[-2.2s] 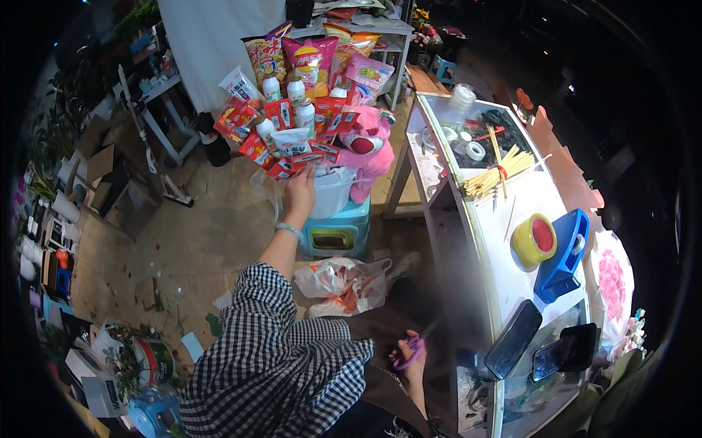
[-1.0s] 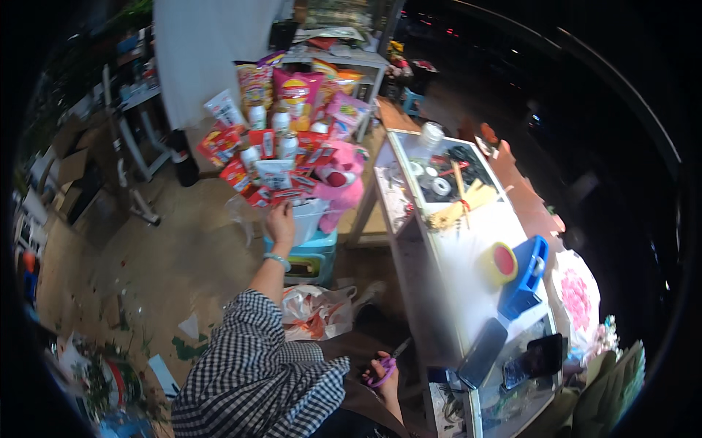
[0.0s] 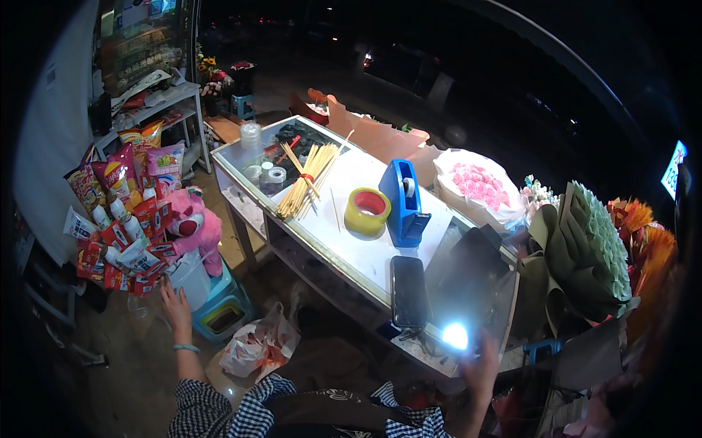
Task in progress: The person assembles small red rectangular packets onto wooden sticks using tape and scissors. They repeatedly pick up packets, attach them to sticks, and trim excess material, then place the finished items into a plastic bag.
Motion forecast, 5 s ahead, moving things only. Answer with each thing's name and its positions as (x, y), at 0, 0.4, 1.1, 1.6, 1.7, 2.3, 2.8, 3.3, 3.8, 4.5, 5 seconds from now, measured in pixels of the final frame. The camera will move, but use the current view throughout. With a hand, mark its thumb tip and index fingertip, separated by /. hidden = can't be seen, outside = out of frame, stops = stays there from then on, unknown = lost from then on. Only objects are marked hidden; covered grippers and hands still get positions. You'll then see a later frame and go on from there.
purple-handled scissors: (429, 346) (488, 328) stops
white plastic bag with orange print: (257, 347) (257, 347) (257, 347) (257, 347) (257, 347) (254, 343) (246, 325) (231, 314) (330, 381) (379, 379) (362, 367)
left hand: (180, 288)/(168, 275) (204, 297)/(204, 290) (241, 323)/(242, 316) (265, 380)/(262, 373) (271, 383)/(270, 375) (266, 358)/(263, 347) (239, 349)/(239, 350) (220, 358)/(222, 354) outside (329, 402)/(347, 400) (360, 382)/(364, 379)
right hand: (465, 353)/(480, 331) (488, 336)/(500, 323) (481, 351)/(480, 357) (434, 369)/(435, 382) (401, 380)/(407, 391) (379, 391)/(387, 400) (377, 389)/(384, 397) (303, 354)/(298, 345) (326, 381)/(322, 373) (349, 380)/(346, 369) (353, 384)/(349, 368)

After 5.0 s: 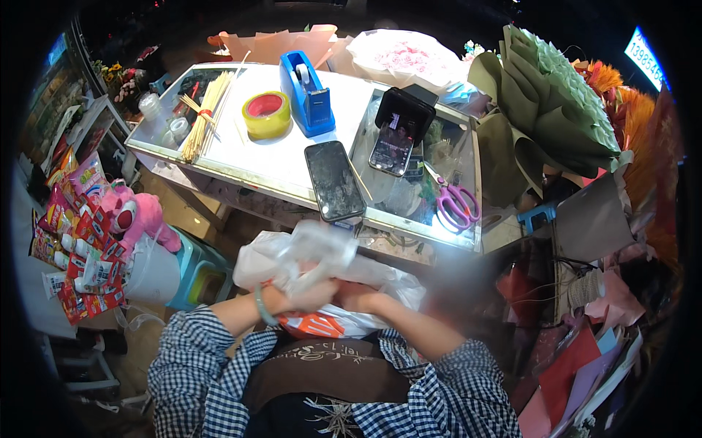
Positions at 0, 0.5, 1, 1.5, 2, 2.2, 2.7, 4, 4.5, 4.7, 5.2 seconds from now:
white plastic bag with orange print: (324, 283) (314, 295) (313, 292) (311, 293) (314, 285) (309, 294) (320, 312) (328, 302) (320, 303) (316, 288) (292, 281)
bunch of red snack packets: hidden hidden hidden (379, 309) (381, 281) (388, 273) (454, 280) (482, 137) (446, 153) stops
left hand: (331, 301)/(336, 295) (311, 322)/(315, 315) (307, 315)/(311, 309) (316, 305)/(320, 299) (304, 321)/(320, 306) (310, 337)/(323, 315) (330, 350)/(337, 329) (312, 318)/(311, 309) (318, 316)/(319, 300) (311, 317)/(316, 305) (268, 246)/(261, 237)
right hand: (330, 305)/(321, 288) (341, 312)/(327, 294) (345, 301)/(333, 283) (385, 322)/(363, 299) (403, 316)/(391, 275) (400, 306)/(398, 263) (423, 307)/(454, 261) (483, 161)/(492, 132) (455, 177)/(466, 151) (462, 178)/(471, 158) (331, 297)/(317, 271)

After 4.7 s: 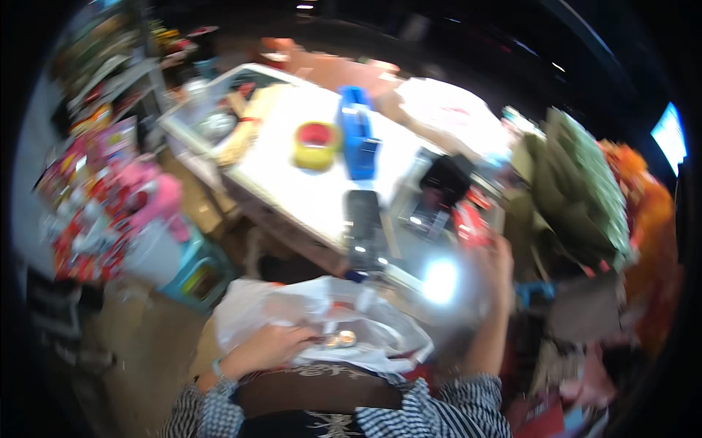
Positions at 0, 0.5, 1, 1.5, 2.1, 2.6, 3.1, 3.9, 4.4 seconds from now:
white plastic bag with orange print: (320, 323) (300, 310) (330, 313) (324, 314) (312, 306) stops
small red snack packet: hidden hidden hidden (289, 287) (256, 231) (250, 213) (255, 226) (285, 177) (296, 176)
thin wooden stick: hidden hidden hidden hidden hidden (260, 135) (258, 139) (281, 139) (342, 170)
left hand: (309, 349)/(317, 338) (288, 276)/(282, 264) (323, 308)/(320, 304) (289, 286)/(290, 280) (255, 225)/(251, 217) (250, 212)/(239, 199) (261, 243)/(265, 241) (284, 196)/(292, 180) (295, 172)/(293, 150)
right hand: (479, 250)/(492, 233) (330, 332)/(323, 306) (352, 318)/(356, 309) (357, 328)/(358, 314) (273, 158)/(278, 158) (271, 142)/(270, 139) (266, 144)/(265, 136) (289, 164)/(290, 150) (372, 220)/(374, 207)

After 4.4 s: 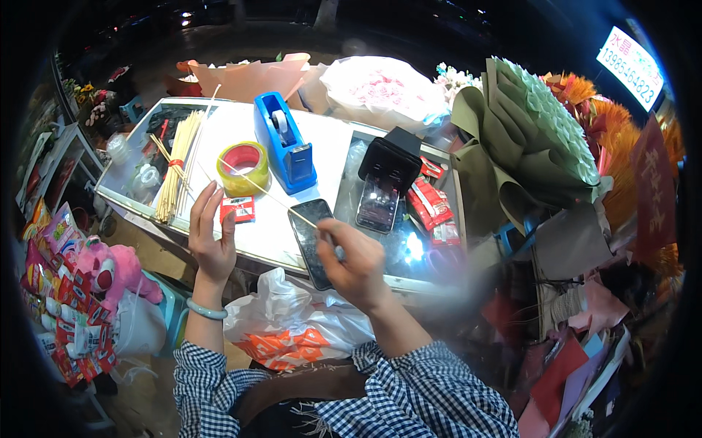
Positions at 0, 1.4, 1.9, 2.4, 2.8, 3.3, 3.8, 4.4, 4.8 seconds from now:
long red packet with green end: hidden (441, 219) (309, 271) (296, 278) (270, 286) (264, 226) (248, 222) stops
thin wooden stick: (274, 198) (318, 309) (294, 328) (267, 347) (249, 310) (230, 260) (201, 280) hidden hidden
left hand: (230, 211)/(220, 191) (318, 314)/(323, 309) (311, 298)/(317, 296) (268, 279)/(276, 274) (239, 303)/(245, 297) (287, 256)/(288, 249) (251, 246)/(252, 245) (243, 230)/(239, 230) (238, 230)/(234, 228)
right hand: (322, 240)/(320, 227) (461, 251)/(434, 238) (343, 287)/(315, 289) (333, 301)/(321, 294) (303, 301)/(287, 268) (301, 292)/(289, 277) (325, 264)/(321, 255) (282, 126)/(288, 120) (303, 136)/(306, 124)

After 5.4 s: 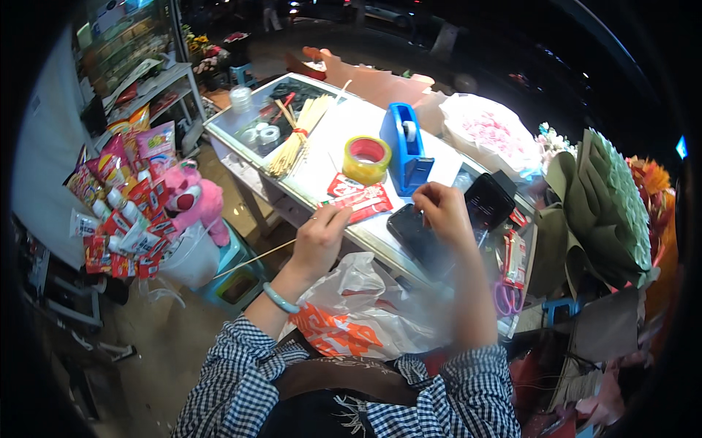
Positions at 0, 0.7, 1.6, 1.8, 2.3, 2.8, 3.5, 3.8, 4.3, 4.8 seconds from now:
long red packet with green end: (361, 205) (361, 205) (361, 205) (361, 205) (361, 205) (361, 205) (361, 205) (361, 205) (361, 205) (345, 215)
thin wooden stick: (269, 252) (280, 259) (284, 266) (284, 267) (299, 289) (280, 239) (273, 230) (272, 227) (270, 228) (284, 233)
left hand: (343, 222)/(350, 210) (343, 233)/(345, 225) (334, 254)/(331, 255) (334, 257)/(330, 259) (335, 278)/(336, 288) (332, 227)/(328, 227) (332, 207)/(327, 210) (336, 209)/(329, 217) (341, 212)/(330, 219) (341, 215)/(334, 217)
right hand: (416, 198)/(414, 202) (350, 232)/(350, 234) (349, 255)/(347, 238) (351, 255)/(350, 240) (355, 283)/(350, 275) (349, 225)/(346, 226) (350, 199)/(355, 199) (352, 200)/(355, 200) (351, 207)/(357, 206) (354, 214)/(358, 214)

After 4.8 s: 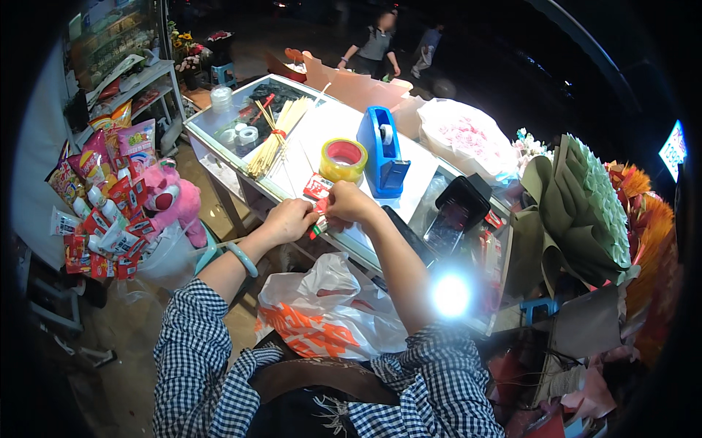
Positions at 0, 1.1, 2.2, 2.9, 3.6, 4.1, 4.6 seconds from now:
long red packet with green end: (321, 215) (351, 199) (340, 232) (330, 208) (328, 212) (328, 214) (337, 216)
thin wooden stick: (261, 233) hidden hidden (293, 244) (295, 269) (292, 280) (299, 280)
left hand: (317, 216)/(310, 218) (306, 216)/(302, 215) (312, 230)/(309, 223) (306, 219)/(315, 213) (325, 226)/(333, 213) (334, 236)/(341, 212) (327, 218)/(338, 211)
right hand: (330, 215)/(334, 216) (318, 216)/(314, 207) (326, 225)/(322, 220) (399, 146)/(407, 150) (401, 180)/(398, 182) (344, 229)/(333, 211) (332, 217)/(349, 216)

